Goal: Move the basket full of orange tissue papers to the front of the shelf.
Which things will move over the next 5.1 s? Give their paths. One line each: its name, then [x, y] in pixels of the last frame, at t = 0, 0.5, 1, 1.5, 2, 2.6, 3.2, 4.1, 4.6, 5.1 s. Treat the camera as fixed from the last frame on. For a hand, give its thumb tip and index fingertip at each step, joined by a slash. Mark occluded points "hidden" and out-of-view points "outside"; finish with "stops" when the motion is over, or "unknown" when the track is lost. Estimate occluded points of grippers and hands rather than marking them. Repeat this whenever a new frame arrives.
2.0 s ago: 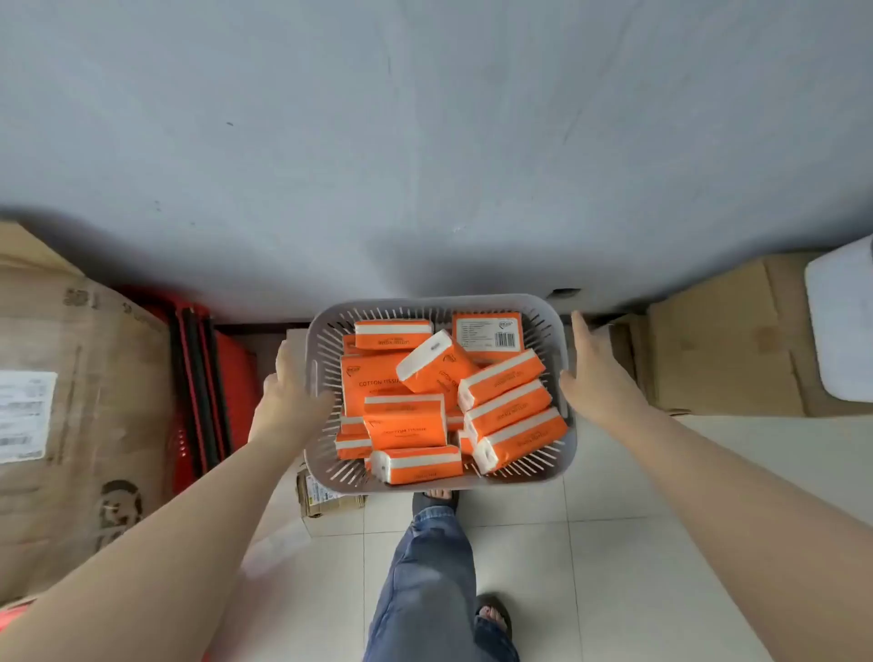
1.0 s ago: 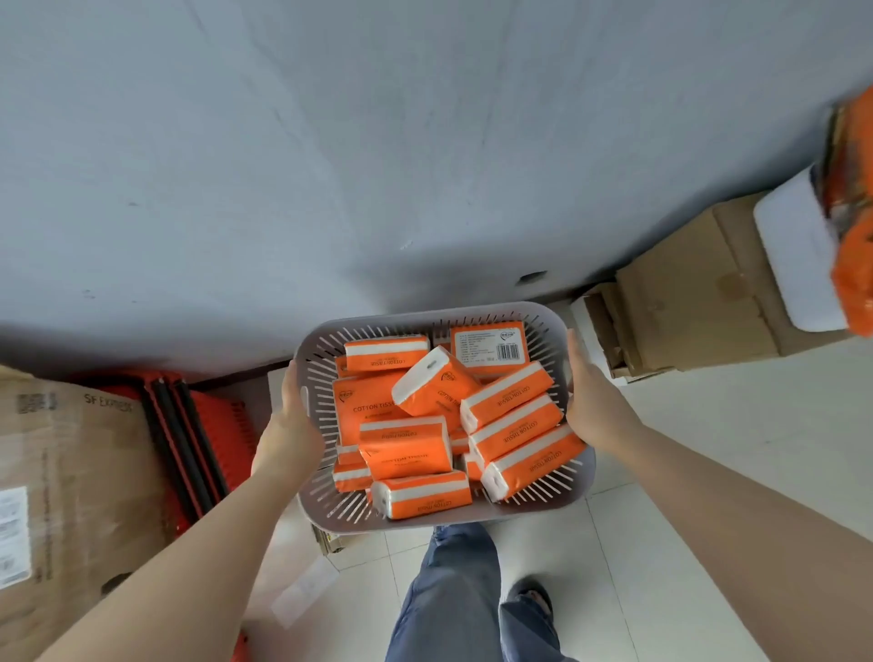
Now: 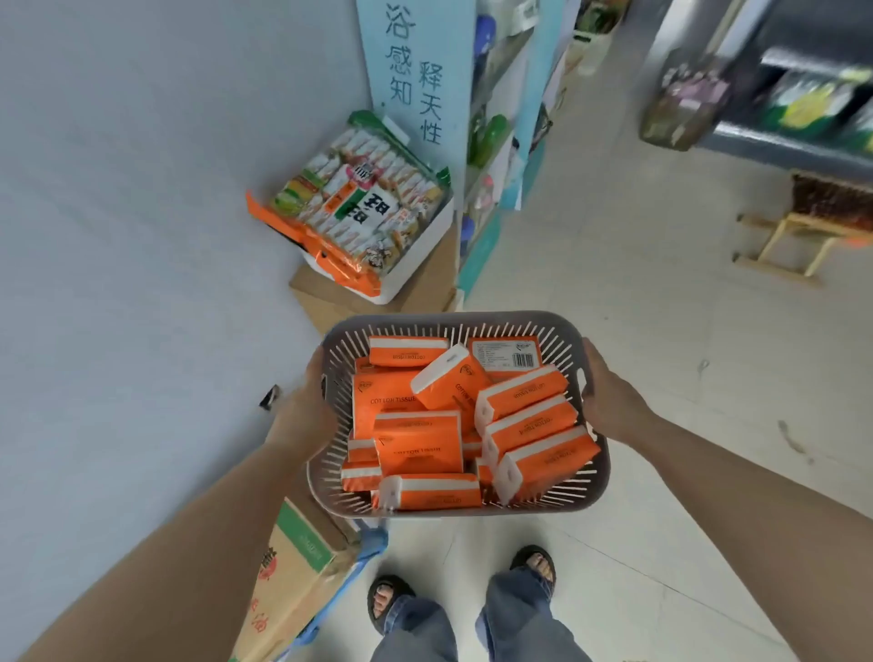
gray plastic basket: [458, 415] [702, 368] [799, 299] [851, 215] outside outside outside outside outside outside
left hand: [330, 393]/[320, 340] [613, 309]/[604, 249] [704, 226]/[711, 181] [782, 151]/[778, 114] outside/[871, 78] outside outside outside [866, 17]/[861, 5] [844, 71]/[834, 61]
right hand: [553, 389]/[578, 333] [829, 380]/[867, 326] outside outside outside outside outside outside outside outside

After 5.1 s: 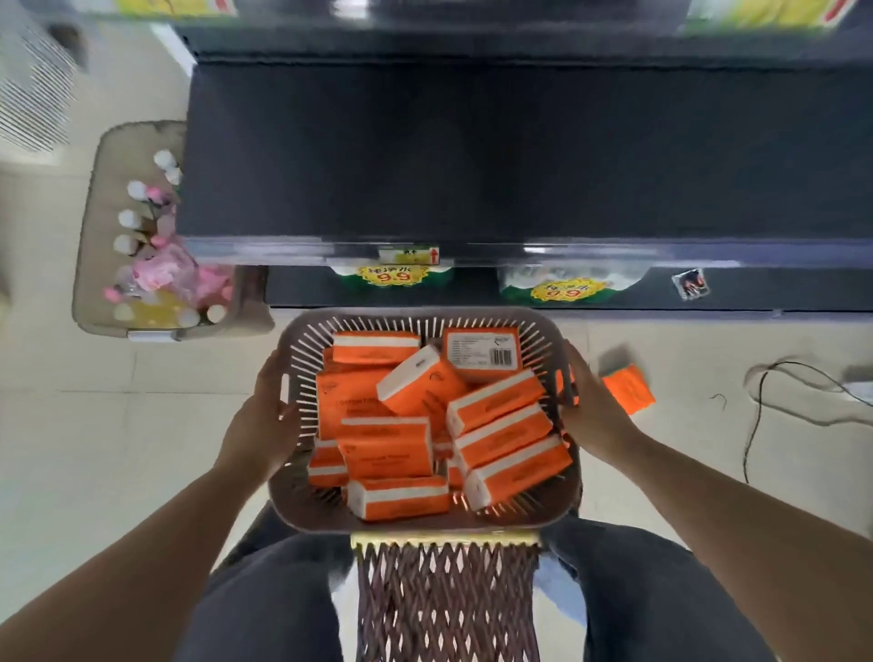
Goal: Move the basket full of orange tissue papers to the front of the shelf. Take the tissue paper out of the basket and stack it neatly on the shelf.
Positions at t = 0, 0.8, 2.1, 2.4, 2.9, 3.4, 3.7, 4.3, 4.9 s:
gray plastic basket: [426, 420] [428, 386] [423, 379] stops
pair of orange tissue packs: [499, 419] [499, 419] [499, 419] [465, 380] [464, 376] [462, 360] [452, 351] [382, 305] [307, 155]
left hand: [307, 398]/[286, 348] [364, 368]/[344, 340] [399, 370]/[401, 359] [445, 403]/[443, 395] [451, 400]/[448, 393] [441, 371]/[437, 363] [427, 352]/[424, 348] [327, 284]/[334, 293] [270, 132]/[267, 128]
right hand: [527, 399]/[541, 334] [501, 368]/[508, 335] [482, 361]/[479, 336] [483, 370]/[470, 349] [481, 364]/[476, 351] [484, 338]/[482, 329] [475, 323]/[475, 314] [421, 261]/[417, 271] [312, 149]/[343, 110]

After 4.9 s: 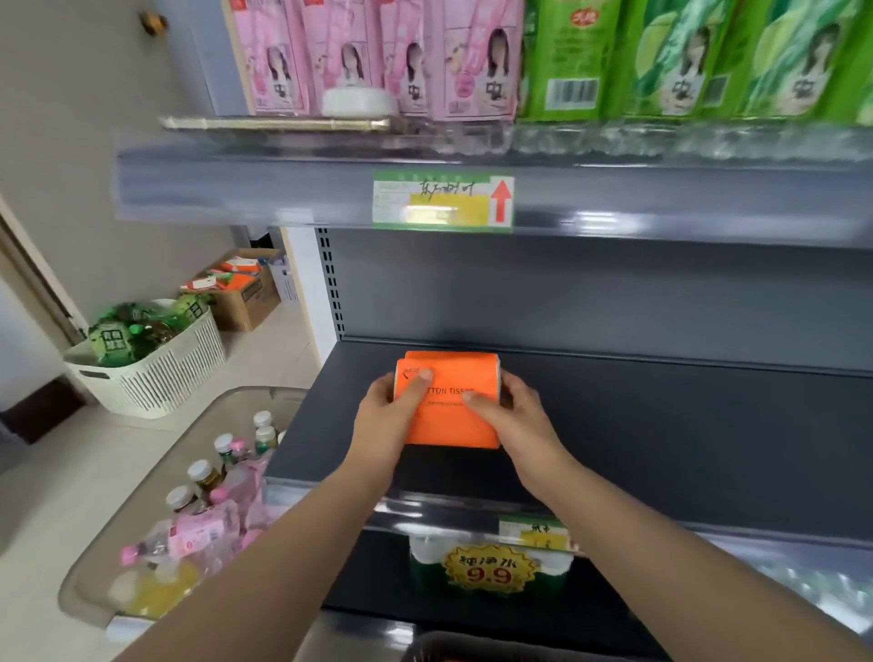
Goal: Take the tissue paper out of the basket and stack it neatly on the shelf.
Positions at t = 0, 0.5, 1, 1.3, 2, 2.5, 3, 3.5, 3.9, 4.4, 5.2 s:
pair of orange tissue packs: [447, 399] [392, 352] [394, 333] stops
left hand: [426, 370]/[414, 372] [383, 353]/[376, 330] [383, 332]/[378, 310] [386, 327]/[373, 311] [389, 341]/[374, 329] [387, 360]/[369, 339] [435, 460]/[415, 404] [494, 650]/[479, 560] outside outside outside
right hand: [463, 389]/[489, 364] [402, 345]/[424, 326] [402, 332]/[417, 314] [404, 338]/[423, 314] [407, 346]/[430, 326] [428, 356]/[449, 328] [456, 456]/[481, 401] [513, 645]/[535, 559] outside outside outside

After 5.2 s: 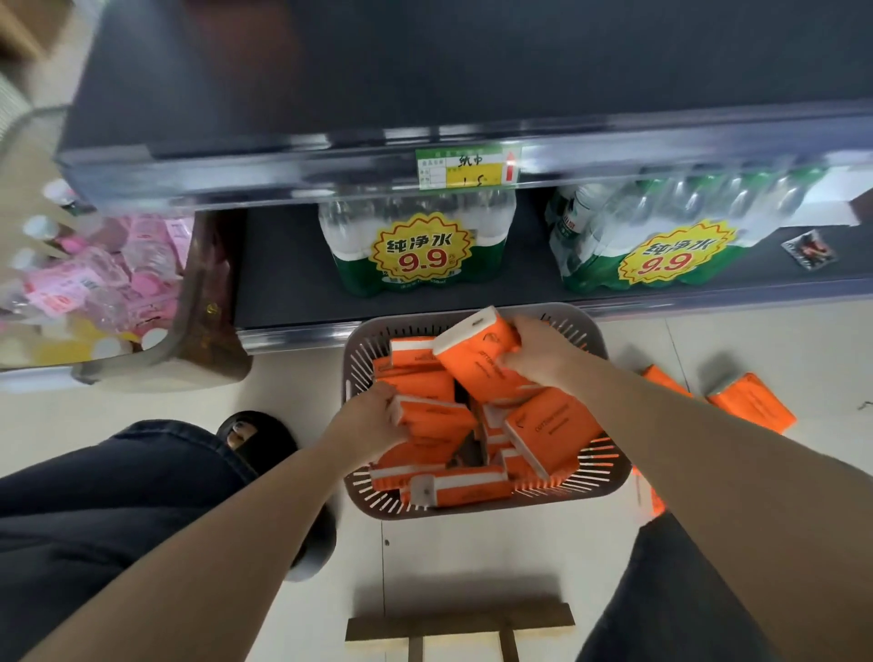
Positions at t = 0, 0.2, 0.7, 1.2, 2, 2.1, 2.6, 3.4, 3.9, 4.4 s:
orange tissue pack: [431, 426] [419, 404] [360, 324] [282, 255] [110, 33] outside outside outside outside outside
orange tissue pack: [483, 355] [483, 330] [441, 331] [346, 269] [200, 12] outside outside outside outside outside
left hand: [414, 429]/[407, 402] [398, 402]/[389, 390] [336, 293]/[321, 290] [251, 200]/[258, 203] outside outside outside outside outside [178, 10]/outside
right hand: [496, 353]/[497, 325] [499, 329]/[500, 303] [440, 313]/[428, 280] [332, 238]/[326, 198] outside outside outside outside outside outside

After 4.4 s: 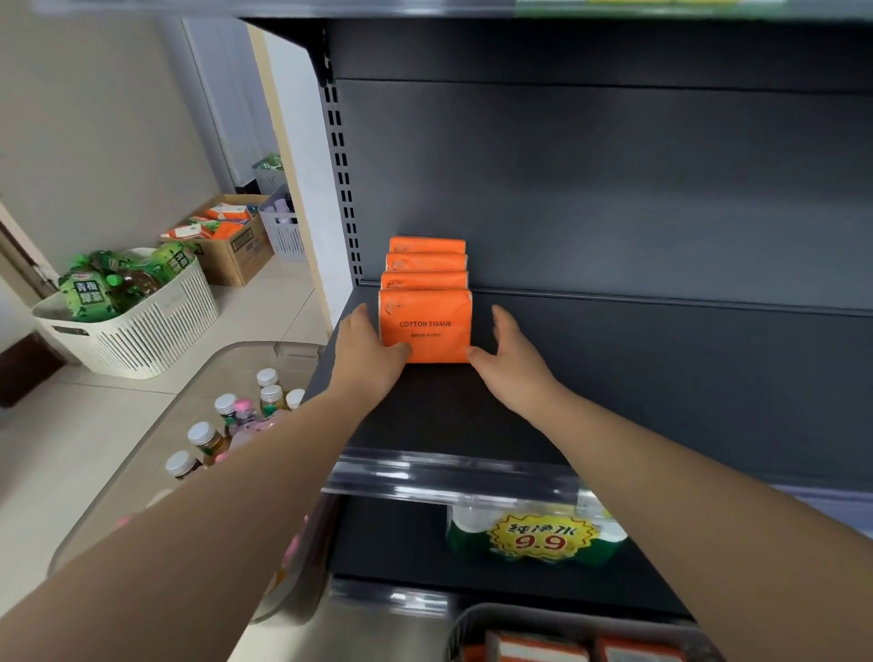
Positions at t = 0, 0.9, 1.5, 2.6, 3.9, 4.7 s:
orange tissue pack: outside outside outside outside [488, 605] [382, 467]
orange tissue pack: outside outside outside outside outside [475, 521]
left hand: [402, 345]/[367, 308] [558, 577]/[532, 476] outside outside [494, 612]/[492, 620] [456, 491]/[449, 444]
right hand: [465, 347]/[495, 301] [628, 589]/[639, 484] outside outside outside/[642, 643] [501, 476]/[526, 449]

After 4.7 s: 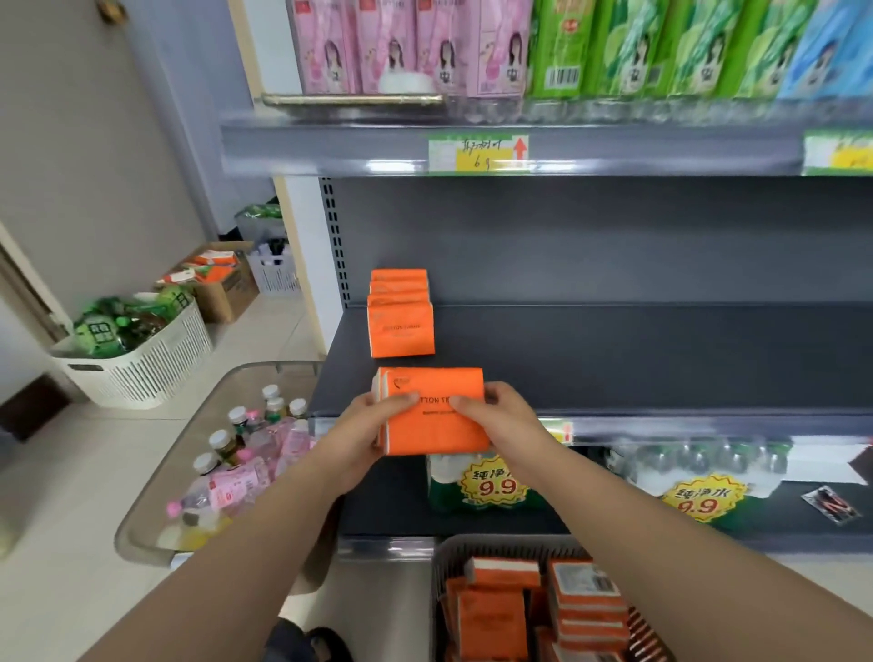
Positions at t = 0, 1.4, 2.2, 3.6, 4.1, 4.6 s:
orange tissue pack: [381, 407] [396, 326] stops
orange tissue pack: [435, 411] [395, 361] stops
left hand: [424, 399]/[421, 389] [381, 348]/[380, 332] [380, 351]/[378, 339] [469, 398]/[454, 340] [516, 506]/[508, 442] [505, 617]/[493, 550]
right hand: [450, 395]/[467, 387] [410, 358]/[422, 334] [411, 366]/[412, 333] [519, 400]/[529, 342] [563, 500]/[564, 436] [561, 597]/[559, 533]

